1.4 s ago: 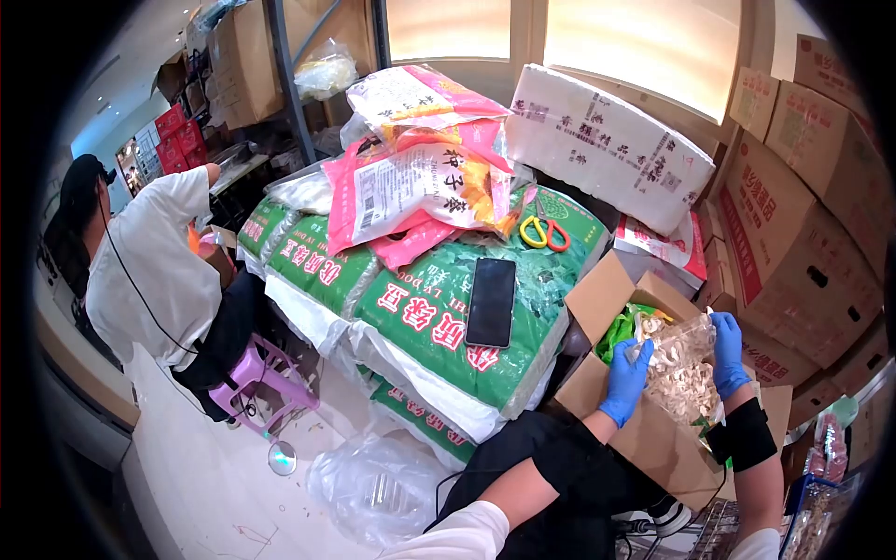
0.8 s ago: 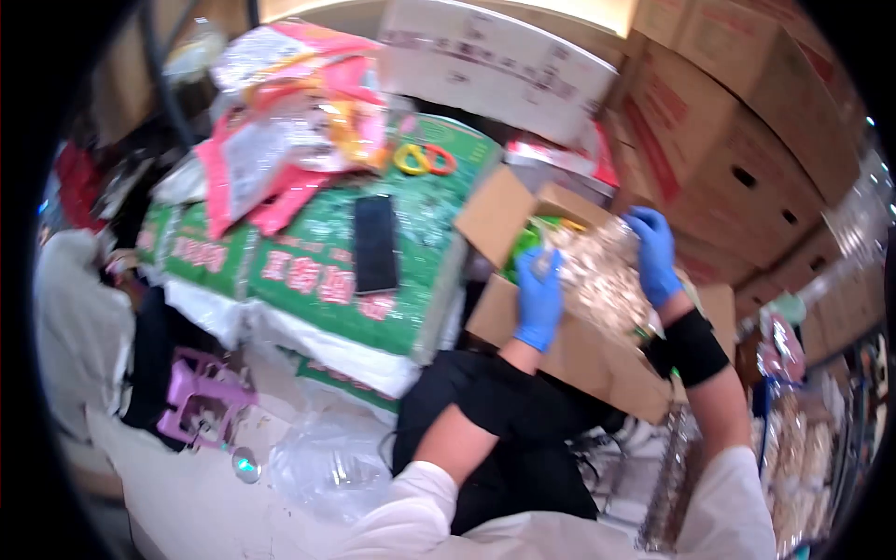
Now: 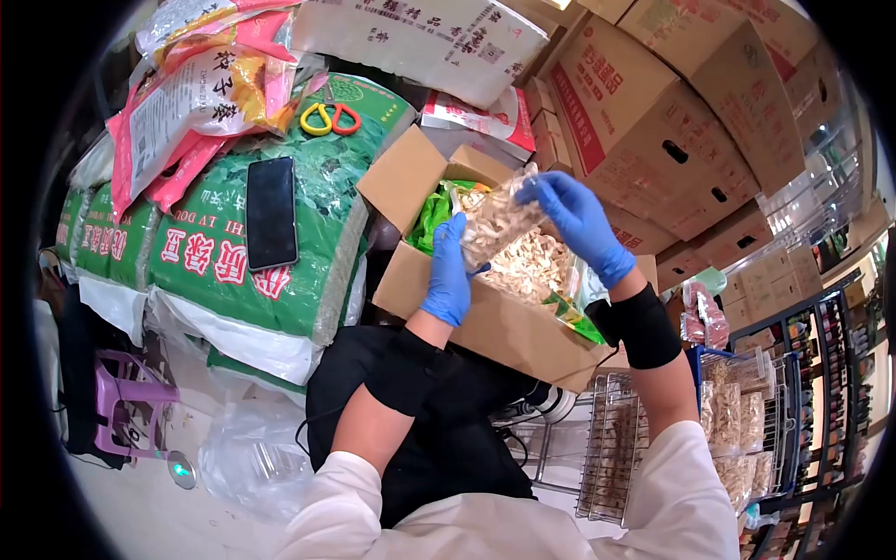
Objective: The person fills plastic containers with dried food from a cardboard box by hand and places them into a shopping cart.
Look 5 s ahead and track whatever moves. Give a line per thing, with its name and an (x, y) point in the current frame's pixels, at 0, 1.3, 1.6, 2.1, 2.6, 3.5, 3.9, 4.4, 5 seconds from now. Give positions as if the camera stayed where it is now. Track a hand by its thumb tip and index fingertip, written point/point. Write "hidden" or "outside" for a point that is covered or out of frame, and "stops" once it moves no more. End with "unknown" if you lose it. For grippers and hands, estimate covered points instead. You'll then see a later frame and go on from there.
clear plastic jar: (501, 217) (483, 193) (478, 201) (487, 211) (503, 217) (504, 222) (512, 224) (482, 194) (461, 184)
handful of dried mushroom slices: hidden hidden hidden (532, 284) (565, 187) (522, 188) hidden hidden hidden
left hand: (457, 213)/(468, 208) (415, 206)/(444, 191) (423, 206)/(447, 196) (434, 212)/(445, 207) (449, 211)/(455, 213) (460, 217)/(483, 216) (465, 219)/(488, 219) (435, 205)/(462, 196) (413, 200)/(438, 192)
right hand: (540, 188)/(530, 189) (613, 143)/(584, 150) (509, 254)/(516, 237) (525, 280)/(527, 278) (579, 179)/(576, 172) (532, 162)/(527, 158) (545, 166)/(537, 154) (491, 248)/(504, 211) (479, 267)/(501, 247)

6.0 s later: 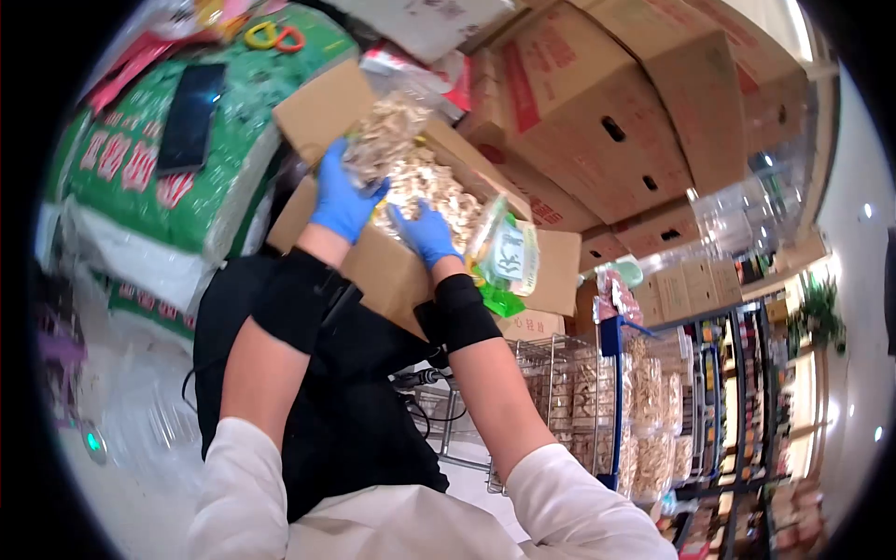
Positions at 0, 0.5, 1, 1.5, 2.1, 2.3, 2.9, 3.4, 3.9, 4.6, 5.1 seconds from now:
clear plastic jar: (386, 134) (380, 133) (378, 131) (386, 134) (387, 136) (386, 137) (387, 136) (387, 137) (389, 135) (392, 139) (406, 152)
left hand: (341, 138)/(363, 136) (348, 136)/(364, 135) (380, 168)/(368, 142) (357, 140)/(379, 138) (358, 137)/(380, 135) (356, 136)/(379, 135) (356, 139)/(379, 136) (353, 138)/(377, 136) (357, 138)/(380, 137) (360, 139)/(383, 139) (371, 136)/(384, 143)
right hand: (389, 206)/(424, 198) (393, 212)/(414, 199) (395, 215)/(414, 205) (403, 213)/(422, 209) (449, 192)/(448, 193) (482, 195)/(459, 186) (483, 200)/(469, 207) (447, 187)/(438, 189) (406, 213)/(425, 200) (402, 216)/(421, 204) (433, 198)/(446, 200)

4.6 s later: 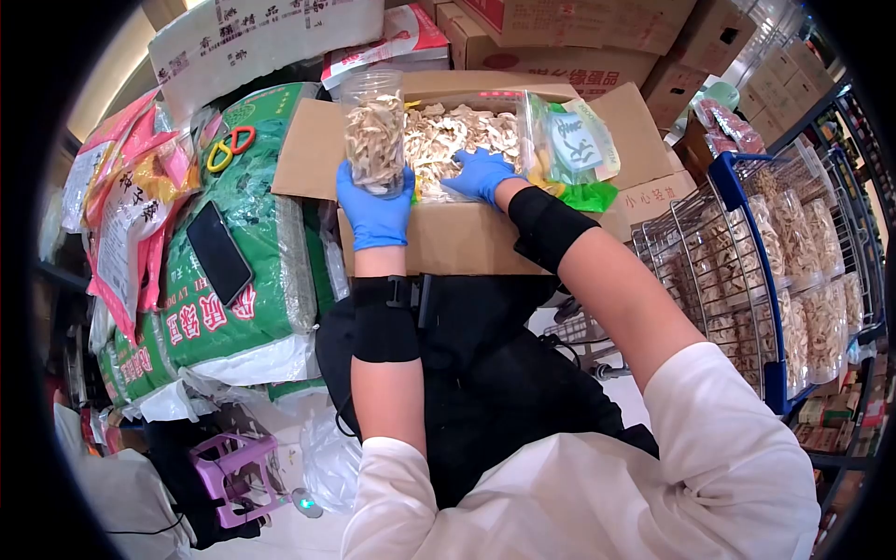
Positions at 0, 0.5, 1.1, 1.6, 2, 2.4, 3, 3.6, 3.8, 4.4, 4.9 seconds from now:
clear plastic jar: (374, 133) (394, 133) (452, 120) (443, 117) (441, 120) (427, 112) (422, 116) (410, 120) (405, 116) (416, 131) (423, 139)
clear plastic lid: hidden hidden hidden hidden hidden hidden hidden hidden hidden (385, 125) (408, 136)
left hand: (346, 157)/(368, 138) (350, 150)/(371, 141) (388, 127)/(391, 137) (375, 129)/(382, 137) (383, 124)/(385, 135) (367, 128)/(378, 132) (367, 133)/(382, 124) (359, 146)/(384, 130) (360, 145)/(386, 125) (426, 108)/(379, 75) (435, 120)/(402, 101)
right hand: (446, 178)/(460, 154) (461, 144)/(477, 135) (486, 60)/(474, 67) (475, 56)/(472, 54) (468, 60)/(468, 61) (467, 35)/(439, 48) (465, 44)/(450, 35) (416, 54)/(407, 53) (428, 50)/(429, 32) (407, 165)/(419, 99) (422, 178)/(416, 117)

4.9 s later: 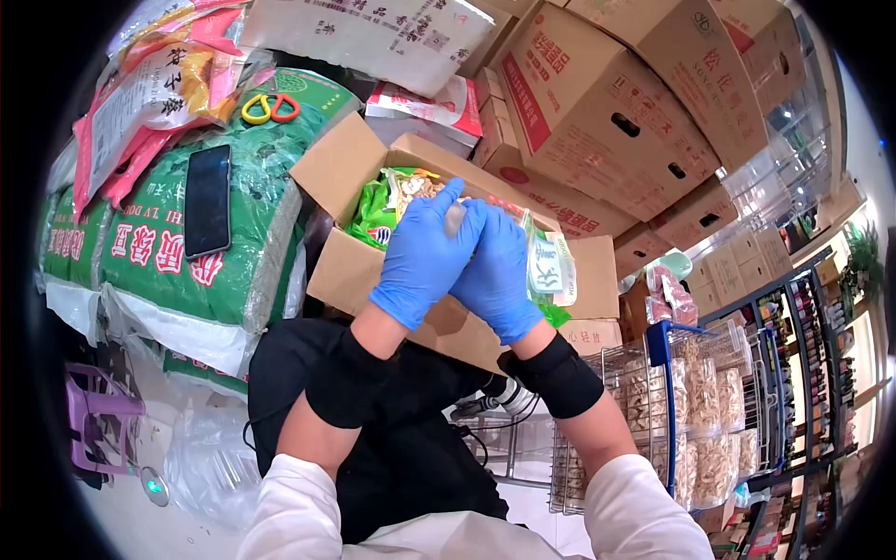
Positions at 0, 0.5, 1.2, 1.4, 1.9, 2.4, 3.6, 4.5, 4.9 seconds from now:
clear plastic jar: (458, 224) (491, 252) (524, 248) (520, 254) (682, 248) hidden (736, 401) hidden hidden
clear plastic lid: (448, 214) (526, 183) (583, 234) (577, 263) (657, 304) hidden hidden hidden hidden
left hand: (478, 216)/(458, 182) (477, 237)/(466, 156) (492, 283)/(494, 225) (488, 282)/(489, 202) (425, 185)/(461, 197) (447, 207)/(459, 214) (473, 238)/(467, 235) (102, 465)/(113, 447) (227, 479)/(231, 479)
right hand: (437, 253)/(465, 204) (525, 217)/(493, 192) (600, 207)/(577, 187) (565, 237)/(572, 208) (704, 288)/(657, 245) unknown

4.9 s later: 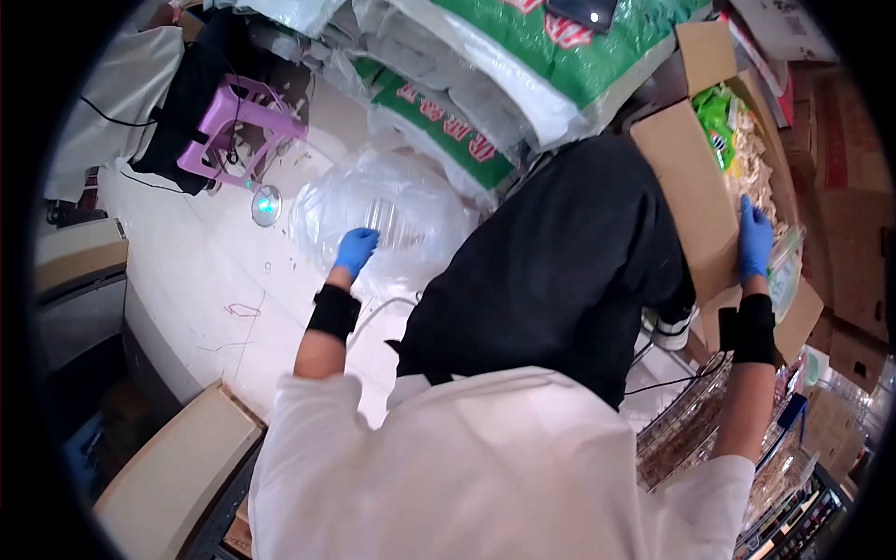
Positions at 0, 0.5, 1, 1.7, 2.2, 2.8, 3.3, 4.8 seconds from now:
clear plastic jar: hidden (374, 225) (367, 228) (440, 178) (784, 248) (795, 235) (806, 277) (772, 148)
clear plastic lid: hidden hidden hidden (358, 215) (825, 213) (820, 221) (796, 224) (737, 137)
left hand: (377, 231)/(379, 232) (361, 238)/(346, 232) (365, 231)/(342, 222) (398, 237)/(323, 161) (838, 241)/(837, 179) (830, 240)/(832, 201) (824, 201)/(806, 201) (753, 110)/(743, 106)
right hand: (744, 196)/(744, 205) (751, 201)/(750, 211) (751, 202)/(756, 207) (778, 208)/(779, 203) (771, 300)/(781, 230) (777, 259)/(813, 268) (803, 282)/(818, 290) (735, 220)/(765, 227)

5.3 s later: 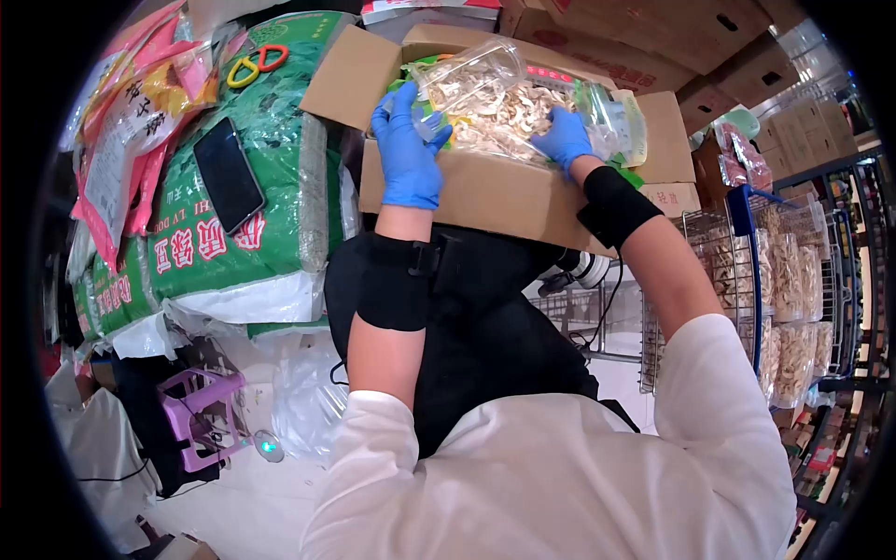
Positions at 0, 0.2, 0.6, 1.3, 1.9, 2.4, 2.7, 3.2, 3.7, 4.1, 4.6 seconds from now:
clear plastic jar: (470, 77) (479, 83) (494, 89) (475, 84) (513, 94) (501, 84) (472, 51) (435, 46) (454, 54) (483, 78) (496, 89)
clear plastic lid: (416, 120) (432, 121) (448, 124) (423, 103) (459, 85) (443, 91) (442, 88) (413, 94) (415, 93) hidden hidden
left hand: (408, 86)/(408, 89) (419, 90)/(413, 91) (444, 91)/(432, 87) (421, 70)/(418, 69) (488, 79)/(461, 57) (457, 70)/(445, 57) (418, 64)/(443, 56) (389, 68)/(420, 54) (395, 66)/(419, 55) (416, 68)/(427, 63) (438, 68)/(433, 63)
right hand: (530, 133)/(551, 115) (529, 135)/(556, 115) (541, 138)/(552, 120) (547, 104)/(564, 95) (561, 100)/(545, 93) (586, 89)/(552, 93) (560, 91)/(540, 99) (524, 114)/(551, 95) (520, 137)/(536, 124) (558, 84)/(558, 93) (570, 91)/(558, 110)

